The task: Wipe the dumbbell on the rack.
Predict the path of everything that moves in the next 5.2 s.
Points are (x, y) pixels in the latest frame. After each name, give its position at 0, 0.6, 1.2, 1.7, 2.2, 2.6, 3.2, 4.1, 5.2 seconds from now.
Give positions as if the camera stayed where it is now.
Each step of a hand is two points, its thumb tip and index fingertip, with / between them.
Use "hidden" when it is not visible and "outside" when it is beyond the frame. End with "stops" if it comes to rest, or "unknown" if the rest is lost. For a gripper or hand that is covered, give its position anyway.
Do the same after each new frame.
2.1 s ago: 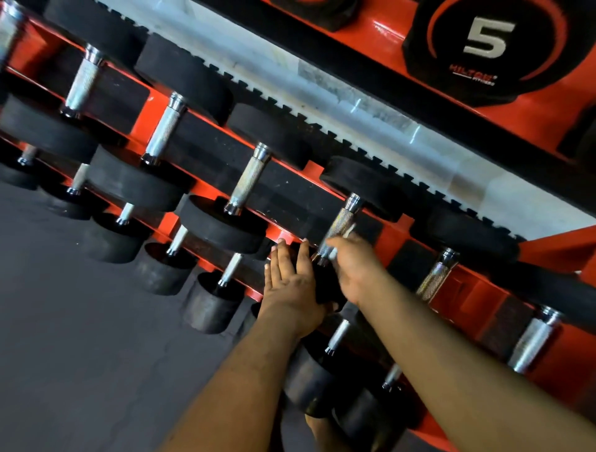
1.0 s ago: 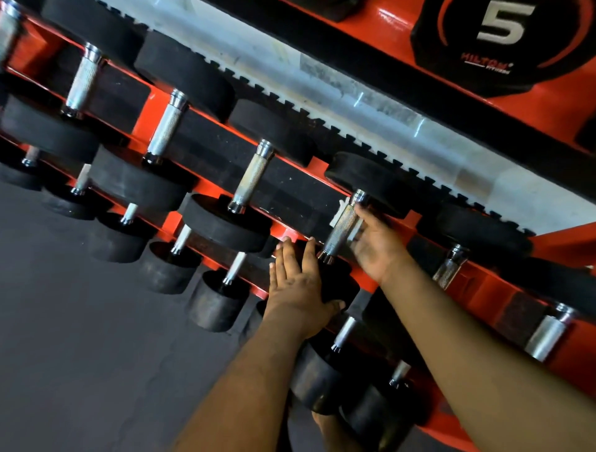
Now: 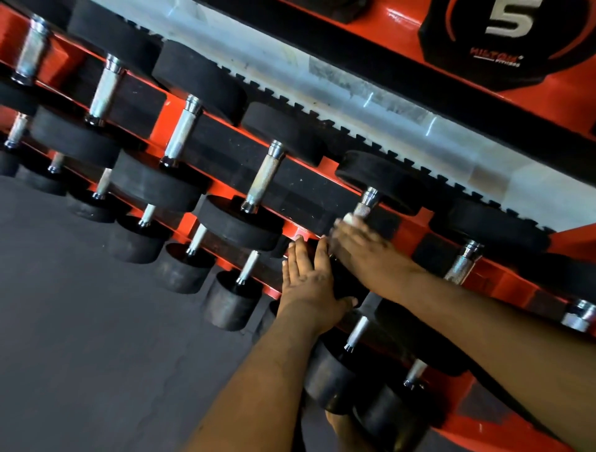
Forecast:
small white wipe: (349, 220) (349, 223) (359, 220) (359, 216) (343, 255) (345, 237) (262, 187) (253, 195) (288, 196)
left hand: (354, 298)/(321, 232) (354, 298)/(322, 232) (355, 297)/(320, 231) (356, 298)/(322, 232) (354, 298)/(320, 231) (357, 298)/(317, 230) (259, 232)/(210, 186) (258, 240)/(218, 184) (258, 239)/(218, 181)
right hand: (354, 256)/(336, 236) (362, 251)/(336, 234) (355, 213)/(345, 208) (363, 199)/(351, 201) (349, 260)/(336, 257) (353, 267)/(325, 250) (274, 195)/(260, 183) (280, 219)/(247, 200) (296, 202)/(289, 183)

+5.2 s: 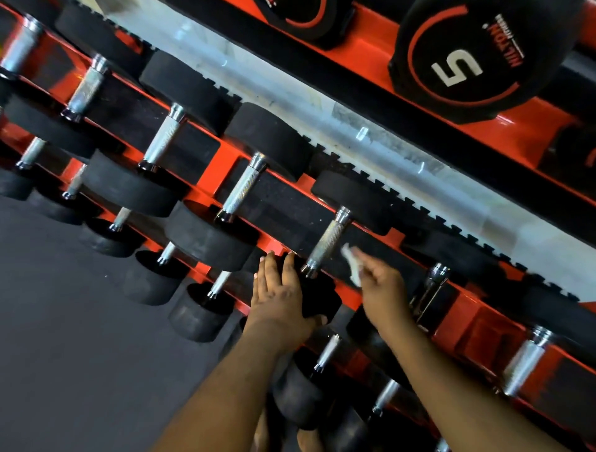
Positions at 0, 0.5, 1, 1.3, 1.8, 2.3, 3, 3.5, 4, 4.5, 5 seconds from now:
small white wipe: (352, 264) (342, 239) (330, 254) (334, 236) (339, 242) (335, 245) (342, 240) (340, 236) (318, 247) (319, 249) (326, 267)
right hand: (361, 271)/(353, 250) (335, 242)/(336, 228) (315, 247)/(317, 242) (324, 219)/(324, 222) (326, 216)/(328, 219) (322, 221)/(322, 225) (331, 229)/(332, 226) (337, 248)/(337, 232) (334, 277)/(311, 259) (341, 272)/(314, 257) (342, 279)/(326, 256)

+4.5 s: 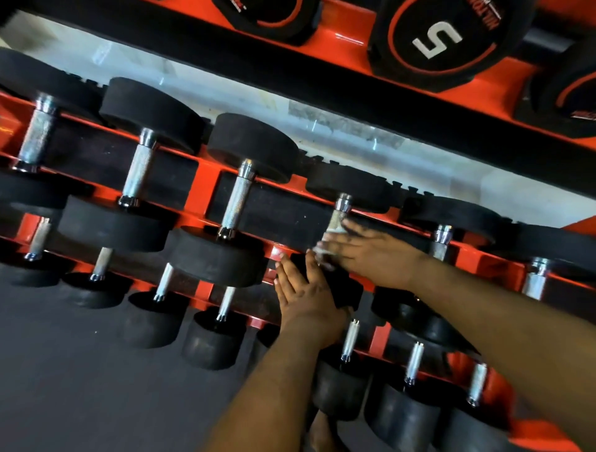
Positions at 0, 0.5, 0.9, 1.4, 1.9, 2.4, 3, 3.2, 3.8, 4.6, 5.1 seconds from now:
small white wipe: (329, 241) (341, 256) (352, 222) (325, 236) (341, 257) (332, 249) (235, 218) (221, 218) (225, 216) (225, 212) (226, 210)
left hand: (352, 302)/(304, 246) (351, 301)/(304, 248) (347, 303)/(303, 248) (350, 303)/(305, 246) (350, 300)/(305, 245) (353, 299)/(298, 246) (240, 271)/(190, 223) (242, 269)/(171, 222) (238, 270)/(174, 222) stops
right hand: (355, 257)/(325, 250) (358, 264)/(338, 246) (337, 220)/(342, 217) (323, 224)/(318, 225) (342, 254)/(335, 253) (350, 274)/(324, 264) (258, 230)/(229, 213) (241, 232)/(214, 225) (248, 231)/(221, 221) (243, 228)/(213, 222) (242, 234)/(223, 221)

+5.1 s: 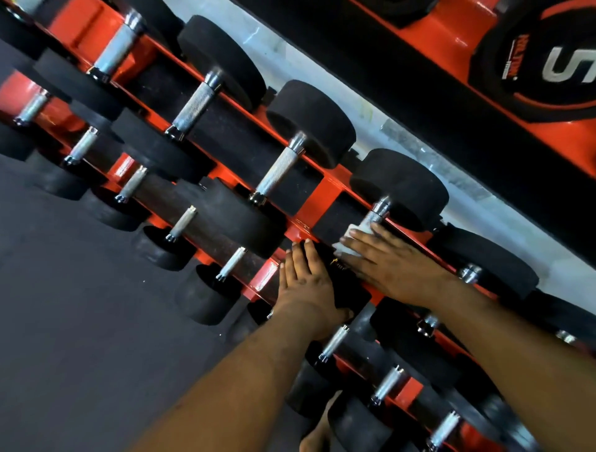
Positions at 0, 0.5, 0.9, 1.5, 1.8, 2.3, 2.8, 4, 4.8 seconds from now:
small white wipe: (350, 240) (353, 241) (365, 217) (373, 261) (381, 229) (380, 231) (351, 233) (380, 235) (355, 226)
right hand: (361, 271)/(342, 249) (358, 266)/(348, 240) (384, 241)/(362, 212) (375, 265)/(369, 251) (374, 218)/(376, 210) (370, 206)/(368, 206) (351, 219)/(352, 222) (375, 237)/(376, 228) (369, 245)/(351, 223)

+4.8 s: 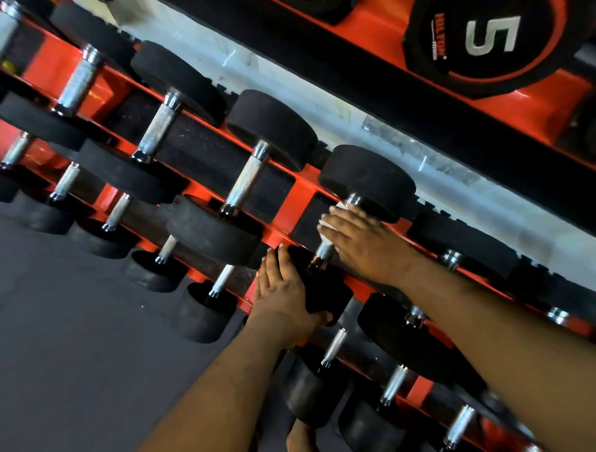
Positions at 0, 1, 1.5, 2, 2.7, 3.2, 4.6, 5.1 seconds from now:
small white wipe: (329, 226) (332, 240) (353, 232) (339, 259) (318, 244) (229, 188) (229, 200) (241, 202)
left hand: (331, 311)/(277, 241) (330, 310)/(276, 240) (333, 310)/(276, 243) (334, 310)/(276, 245) (277, 279)/(246, 222) (234, 243)/(179, 187) (232, 249)/(188, 182) (232, 246)/(187, 182)
right hand: (343, 243)/(325, 223) (326, 229)/(327, 224) (347, 211)/(351, 208) (335, 258)/(327, 245) (340, 253)/(310, 238) (240, 207)/(218, 199) (241, 216)/(225, 210) (238, 198)/(228, 189)

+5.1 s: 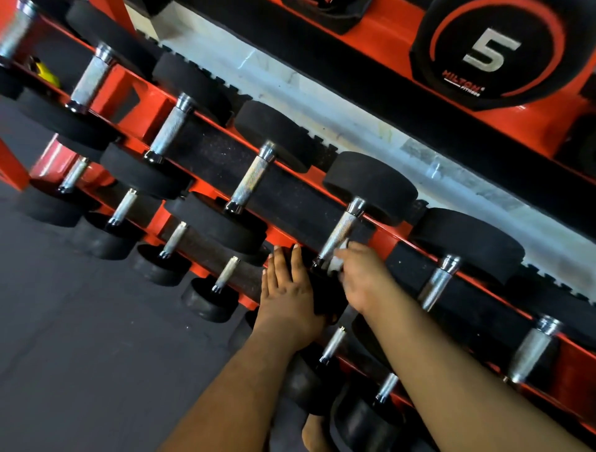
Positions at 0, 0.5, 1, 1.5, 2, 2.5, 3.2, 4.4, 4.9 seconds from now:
small white wipe: (337, 259) (354, 227) (346, 234) (351, 231) (330, 235) (326, 250) (335, 228) (363, 259) (331, 229)
right hand: (333, 254)/(324, 245) (351, 203)/(348, 205) (334, 203)/(339, 207) (339, 202)/(339, 206) (328, 218)/(329, 222) (317, 249)/(318, 244) (353, 244)/(331, 222) (369, 261)/(358, 241) (336, 218)/(334, 213)

